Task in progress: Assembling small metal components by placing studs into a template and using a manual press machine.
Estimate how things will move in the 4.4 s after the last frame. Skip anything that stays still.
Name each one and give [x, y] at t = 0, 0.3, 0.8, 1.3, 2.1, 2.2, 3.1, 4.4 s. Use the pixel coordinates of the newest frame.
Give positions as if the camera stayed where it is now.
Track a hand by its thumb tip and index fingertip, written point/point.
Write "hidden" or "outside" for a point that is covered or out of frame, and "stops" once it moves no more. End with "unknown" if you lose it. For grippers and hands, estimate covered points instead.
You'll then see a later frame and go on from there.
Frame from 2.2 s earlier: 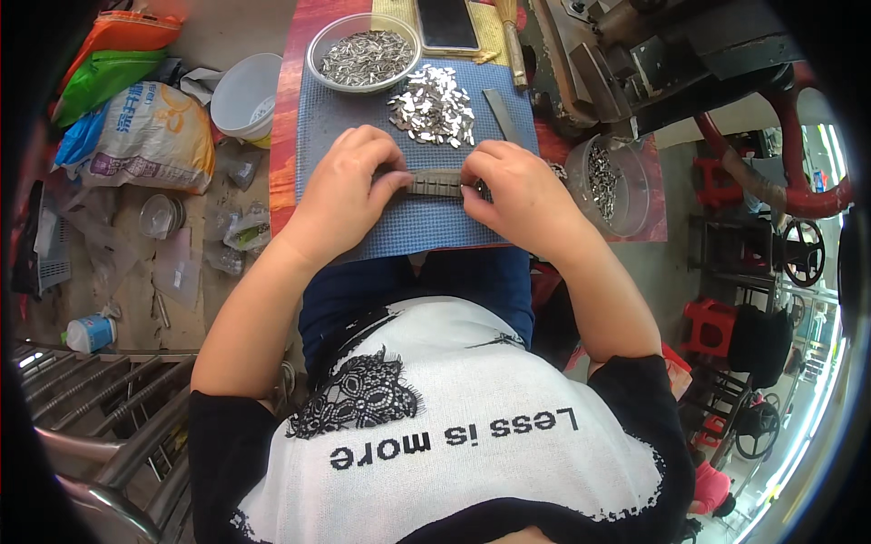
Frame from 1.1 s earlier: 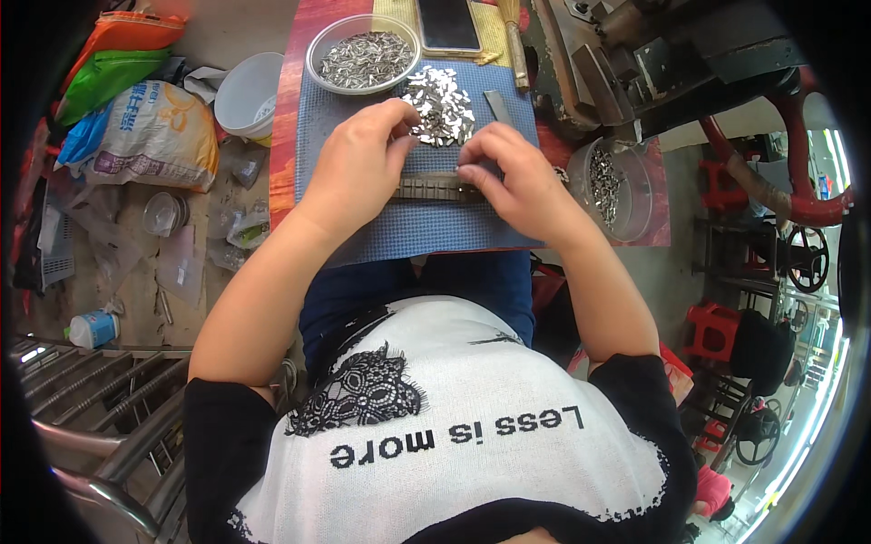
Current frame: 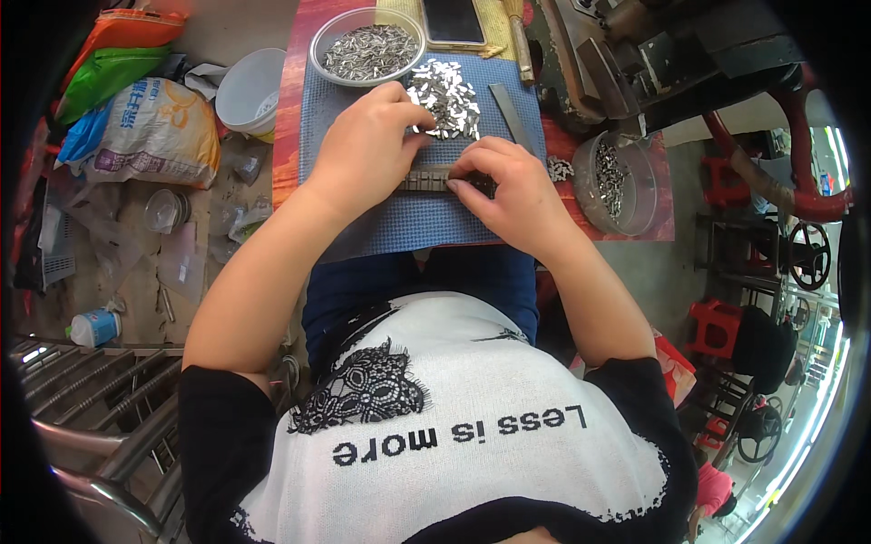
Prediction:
left hand: [421, 139]/[422, 128] [429, 129]/[426, 119] [413, 168]/[409, 158] [415, 189]/[408, 170] [394, 122]/[390, 104] [374, 77]/[370, 56] [379, 54]/[378, 38] [372, 41]/[361, 35]
right hand: [457, 187]/[462, 177] [464, 182]/[468, 174] [458, 140]/[463, 132] [443, 180]/[446, 169] [435, 181]/[468, 169] [438, 176]/[472, 166] [371, 40]/[387, 48] [363, 20]/[371, 27]

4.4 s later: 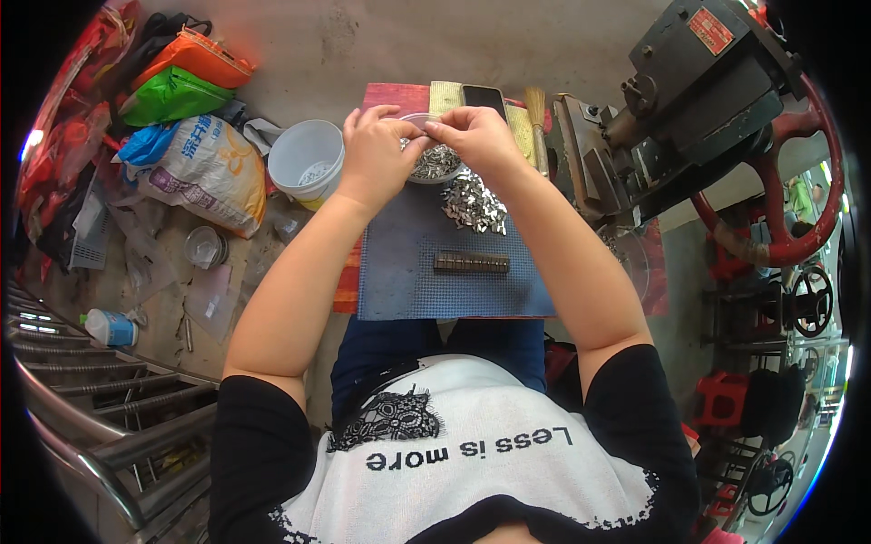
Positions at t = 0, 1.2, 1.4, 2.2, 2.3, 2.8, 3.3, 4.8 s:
dark slotted metal template bar: [471, 262] [443, 259] [435, 253] [447, 259] [447, 259] [447, 256] [465, 261] [490, 266]
left hand: [427, 144]/[419, 137] [438, 266]/[425, 253] [442, 269]/[427, 249] [443, 269]/[430, 253] [443, 270]/[431, 252] [444, 269]/[430, 255] [443, 269]/[431, 254] [462, 289]/[461, 282]
right hand: [423, 126]/[427, 131] [441, 249]/[448, 243] [440, 249]/[447, 241] [449, 252]/[457, 244] [451, 252]/[460, 244] [454, 253]/[462, 245] [480, 256]/[483, 247] [503, 262]/[506, 252]

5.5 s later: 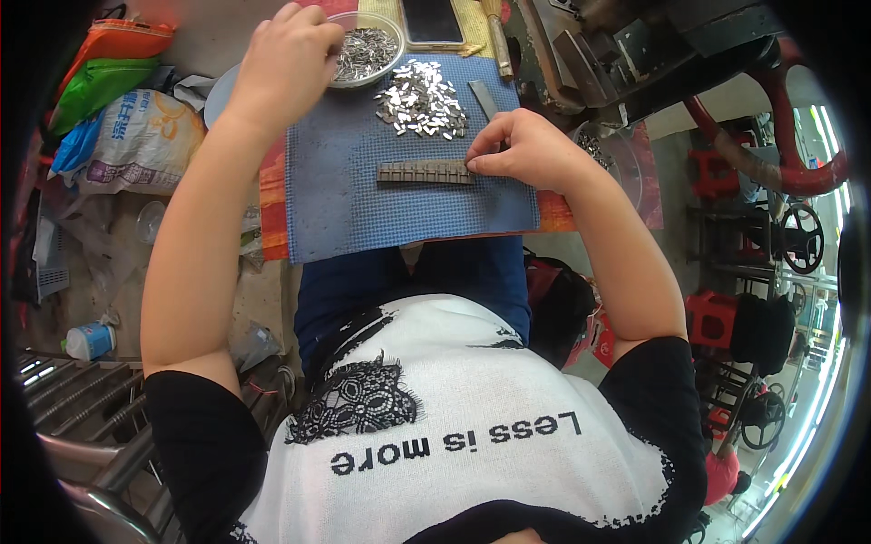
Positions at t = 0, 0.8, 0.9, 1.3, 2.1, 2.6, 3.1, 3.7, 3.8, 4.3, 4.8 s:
dark slotted metal template bar: [425, 173] [425, 173] [425, 173] [429, 175] [430, 172] [414, 177] [424, 182] [584, 70] [581, 66] [576, 72] [585, 74]
flat gray metal strip: [485, 102] [485, 102] [485, 102] [485, 102] [488, 108] [412, 167] [422, 174] [587, 58] [583, 55] [578, 68] [589, 67]
red press handwheel: [765, 116] [765, 116] [765, 116] [765, 116] [765, 116] [765, 116] [765, 116] [765, 116] [765, 116] [765, 116] [780, 103]
left hand: [332, 56]/[335, 46] [379, 186]/[365, 163] [380, 186]/[366, 163] [382, 186]/[374, 164] [384, 179]/[375, 162] [374, 168]/[372, 161] [393, 187]/[384, 168] [596, 120]/[561, 12] [595, 116]/[558, 9] [590, 119]/[554, 11] [598, 122]/[553, 8]
right hand: [475, 168]/[472, 159] [479, 177]/[475, 163] [479, 176]/[476, 163] [469, 158]/[473, 153] [490, 125]/[505, 120] [445, 181]/[441, 161] [449, 192]/[447, 170] [596, 79]/[603, 75] [597, 75]/[602, 73] [597, 66]/[591, 75] [743, 142]/[747, 148]

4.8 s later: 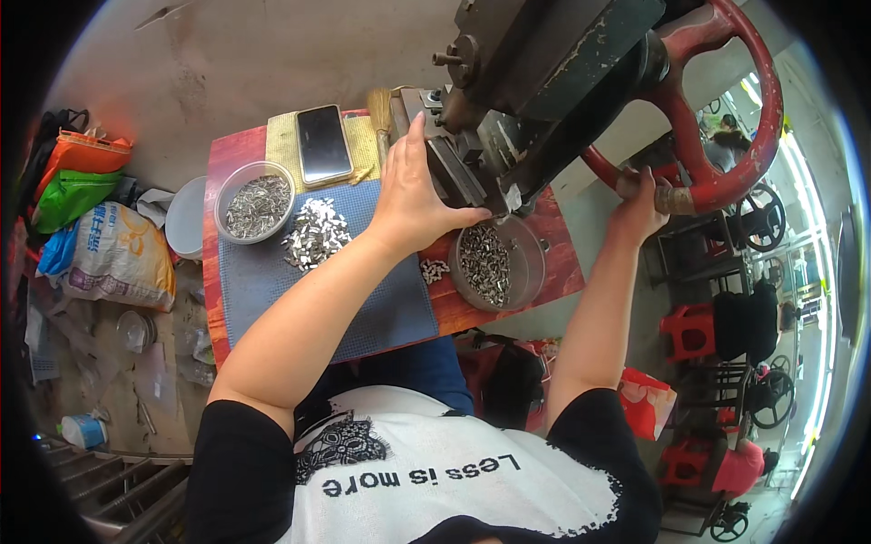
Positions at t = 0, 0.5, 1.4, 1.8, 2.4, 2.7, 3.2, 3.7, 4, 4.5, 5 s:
dark slotted metal template bar: [460, 171] [444, 146] [463, 180] [504, 254] [500, 242] [385, 275] [340, 299] stops
flat gray metal strip: [456, 167] [441, 142] [461, 176] [447, 163] [367, 232] stops
red press handwheel: [685, 106] [681, 109] [680, 116] [673, 131] stops
left hand: [480, 216]/[417, 115] [464, 175]/[406, 83] [484, 226]/[435, 106] [488, 282]/[490, 166] [334, 249]/[325, 223] [295, 298]/[293, 287] [244, 205]/[238, 200] [302, 265]/[298, 255] [308, 273]/[302, 262] [302, 305]/[301, 295] [303, 268]/[301, 260]
right hand: [649, 170]/[656, 173] [710, 155]/[718, 158] [620, 180]/[612, 178] [515, 236]/[507, 239] [502, 230]/[477, 241] [378, 296]/[374, 268] [339, 313]/[331, 292] [333, 269]/[330, 262] [328, 270]/[322, 264] [336, 277]/[335, 269] [363, 279]/[360, 269]

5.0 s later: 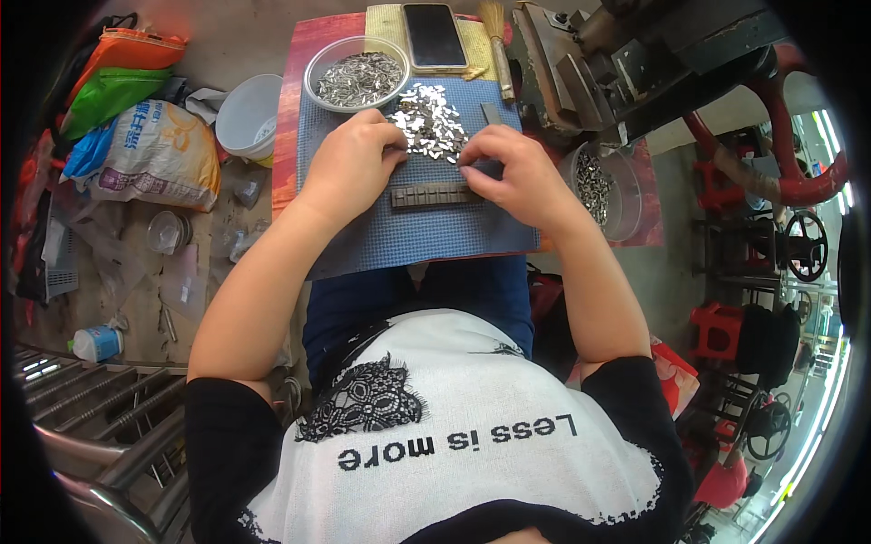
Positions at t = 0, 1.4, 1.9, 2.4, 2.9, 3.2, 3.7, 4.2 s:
left hand: [401, 154]/[399, 146] [403, 198]/[400, 186] [416, 148]/[419, 141] [416, 170]/[420, 160] [420, 165]/[419, 152] [416, 184]/[412, 175] [412, 175]/[418, 165] [424, 153]/[426, 142]
right hand: [470, 176]/[468, 164] [463, 196]/[464, 187] [439, 160]/[443, 150] [452, 170]/[455, 163] [453, 196]/[454, 186] [454, 194]/[455, 185] [459, 161]/[459, 153] [483, 204]/[480, 191]

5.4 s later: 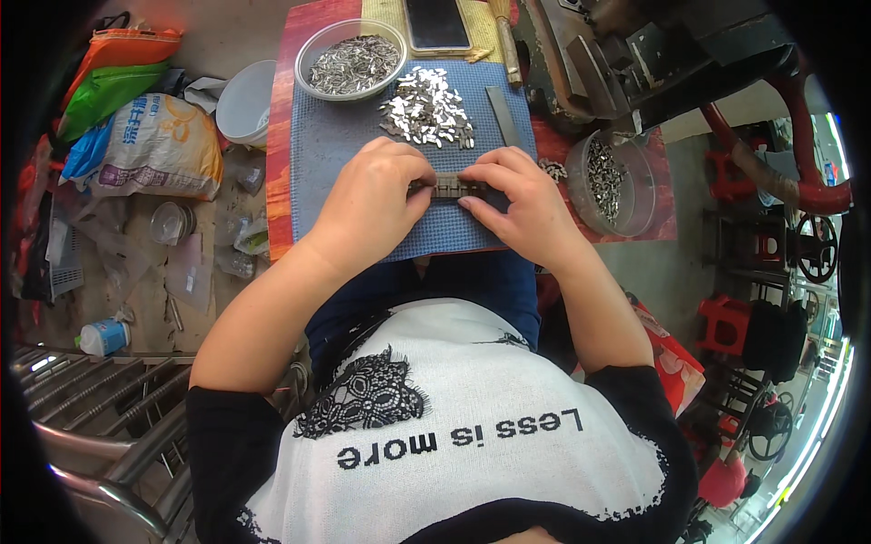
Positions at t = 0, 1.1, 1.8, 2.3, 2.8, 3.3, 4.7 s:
dark slotted metal template bar: [448, 186] [426, 186] [426, 186] [426, 186] [426, 186] [426, 186] [406, 185]
left hand: [421, 190]/[426, 179] [359, 75]/[359, 60] [357, 60]/[363, 49] [356, 62]/[363, 50] [353, 52]/[348, 45] [363, 94]/[354, 87] [400, 194]/[377, 183]
right hand: [469, 204]/[469, 178] [440, 119]/[444, 101] [350, 48]/[366, 53] [347, 54]/[366, 57] [349, 35]/[353, 42] [365, 76]/[375, 85] [416, 177]/[426, 165]

